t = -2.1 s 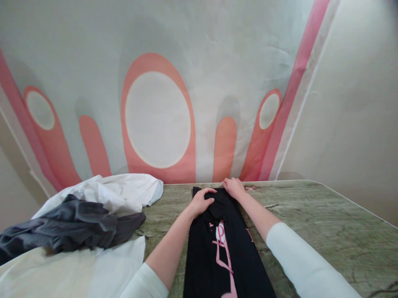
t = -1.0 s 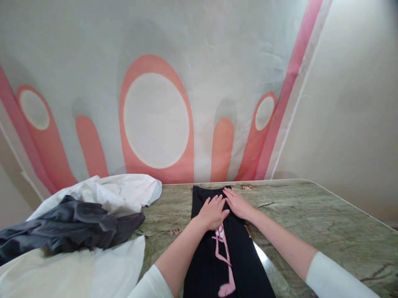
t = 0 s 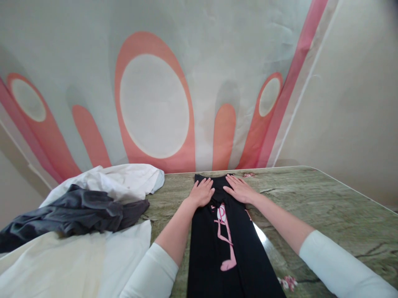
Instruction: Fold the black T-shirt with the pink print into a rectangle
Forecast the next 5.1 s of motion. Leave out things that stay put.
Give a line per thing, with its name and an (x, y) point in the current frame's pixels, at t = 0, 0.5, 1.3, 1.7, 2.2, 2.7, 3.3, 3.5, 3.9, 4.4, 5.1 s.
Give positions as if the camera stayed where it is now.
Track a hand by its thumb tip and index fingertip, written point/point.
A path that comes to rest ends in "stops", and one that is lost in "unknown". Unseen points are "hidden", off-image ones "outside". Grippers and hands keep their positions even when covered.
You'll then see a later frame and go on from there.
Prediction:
left hand: (214, 189)/(214, 182) (207, 186)/(207, 178) (198, 184)/(196, 178) (210, 200)/(210, 198) (221, 207)/(218, 205) (219, 200)/(215, 203) (207, 198)/(203, 188) (207, 198)/(201, 187) (207, 197)/(200, 188) (207, 197)/(200, 188) (206, 198)/(203, 188)
right hand: (225, 188)/(225, 177) (216, 198)/(213, 186) (217, 206)/(213, 194) (221, 202)/(215, 198) (225, 200)/(222, 199) (222, 197)/(219, 200) (219, 202)/(212, 200) (213, 189)/(211, 193) (197, 175)/(198, 176) (197, 174)/(199, 176) (204, 189)/(200, 182)

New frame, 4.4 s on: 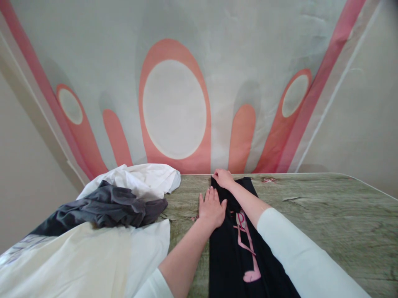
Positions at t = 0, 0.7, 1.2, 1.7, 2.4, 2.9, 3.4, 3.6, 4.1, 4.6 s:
black T-shirt with pink print: (243, 238) (244, 237) (243, 238) (245, 239) (244, 239) (247, 251) (247, 245) (244, 242) (240, 232) (239, 232)
left hand: (225, 200)/(216, 190) (224, 201)/(220, 190) (223, 200)/(218, 190) (224, 200)/(221, 190) (229, 200)/(229, 194) (230, 202)/(229, 193) (227, 209)/(226, 201) (232, 207)/(225, 193) unknown
right hand: (213, 176)/(215, 177) (221, 191)/(216, 184) (230, 195)/(224, 192) (244, 208)/(237, 199) (248, 204)/(241, 198) outside/(258, 253) (265, 245)/(255, 217) (253, 227)/(246, 205) (244, 197)/(240, 185) (247, 198)/(245, 187)

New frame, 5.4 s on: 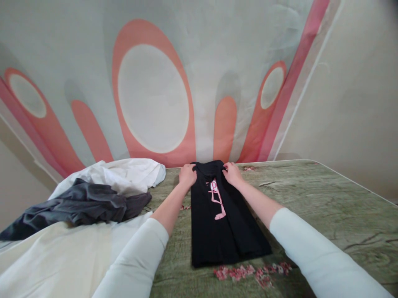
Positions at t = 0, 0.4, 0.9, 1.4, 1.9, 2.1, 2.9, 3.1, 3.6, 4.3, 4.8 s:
black T-shirt with pink print: (218, 206) (219, 211) (220, 211) (220, 211) (220, 210) (220, 211) (220, 211) (220, 212) (221, 219) (219, 206) (218, 204)
left hand: (195, 171)/(197, 165) (216, 194)/(219, 187) (218, 187)/(218, 189) (221, 180)/(215, 182) (221, 176)/(220, 178) (221, 178)/(219, 176) (226, 187)/(227, 185) (230, 192)/(230, 193) (230, 216)/(237, 216) (246, 232)/(251, 231) (254, 230)/(259, 226)
right hand: (225, 169)/(224, 166) (224, 214)/(220, 199) (258, 257)/(246, 246) (255, 251)/(245, 251) (256, 249)/(248, 248) (253, 251)/(245, 246) (261, 245)/(251, 240) (255, 249)/(249, 243) (258, 247)/(249, 245) (266, 240)/(258, 238) (261, 244)/(253, 223)

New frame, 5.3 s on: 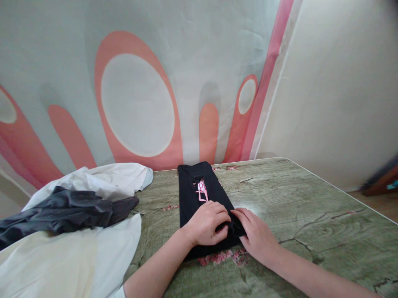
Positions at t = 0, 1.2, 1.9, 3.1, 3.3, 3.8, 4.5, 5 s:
black T-shirt with pink print: (203, 201) (205, 203) (206, 207) (212, 224) (212, 228) (212, 226) (210, 219) (210, 221)
left hand: (227, 228)/(231, 225) (228, 235)/(231, 232) (206, 207)/(201, 194) (218, 247)/(209, 220) (221, 258)/(209, 228) (216, 208)/(214, 196) (182, 174)/(185, 174) (183, 177)/(183, 175)
right hand: (245, 230)/(232, 213) (242, 231)/(229, 221) (243, 241)/(222, 231) (234, 241)/(221, 234) (231, 242)/(221, 218) (215, 195)/(210, 185) (212, 173)/(209, 172) (213, 172)/(212, 172)

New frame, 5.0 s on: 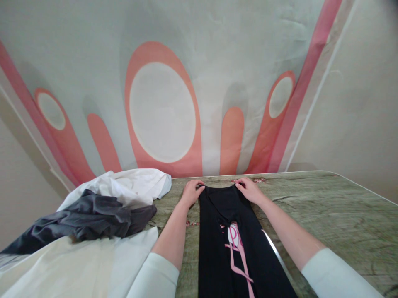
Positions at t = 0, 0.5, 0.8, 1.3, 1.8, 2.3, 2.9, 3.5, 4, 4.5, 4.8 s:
left hand: (203, 187)/(204, 185) (202, 187)/(202, 188) (201, 186)/(201, 186) (223, 188)/(226, 185) (242, 205)/(238, 192) (243, 205)/(239, 191) (244, 207)/(239, 192) (238, 200)/(233, 191) (229, 195)/(227, 191) (239, 180)/(234, 180) (240, 178)/(236, 179)
right hand: (238, 184)/(236, 184) (240, 184)/(239, 186) (241, 183)/(239, 185) (242, 180)/(236, 179) (240, 182)/(234, 176) (232, 181)/(232, 182) (241, 179)/(238, 174) (240, 194)/(237, 183) (243, 194)/(241, 193) (243, 193)/(244, 194) (244, 192)/(245, 195)

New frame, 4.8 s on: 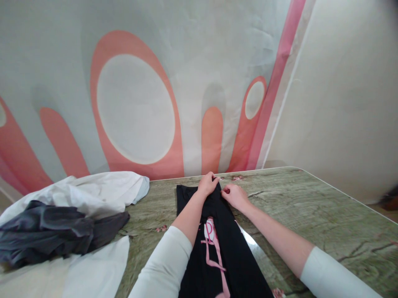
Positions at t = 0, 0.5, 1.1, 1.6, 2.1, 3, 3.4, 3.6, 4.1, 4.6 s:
black T-shirt with pink print: (213, 242) (214, 243) (214, 244) (213, 243) (214, 244) (215, 249) stops
left hand: (219, 178)/(216, 179) (223, 186)/(222, 173) (220, 185)/(220, 175) (192, 177)/(196, 173) (180, 188)/(182, 186) (181, 190)/(182, 189) (177, 187)/(176, 187) (180, 193)/(176, 199) (180, 198)/(178, 202) (179, 194)/(179, 192)
right hand: (223, 192)/(224, 194) (225, 191)/(226, 195) (211, 208)/(210, 195) (210, 209)/(212, 194) (210, 210)/(212, 196) (185, 218)/(187, 203) (185, 218)/(187, 205) (185, 218)/(187, 205) (196, 199)/(192, 196) (196, 200)/(193, 197)

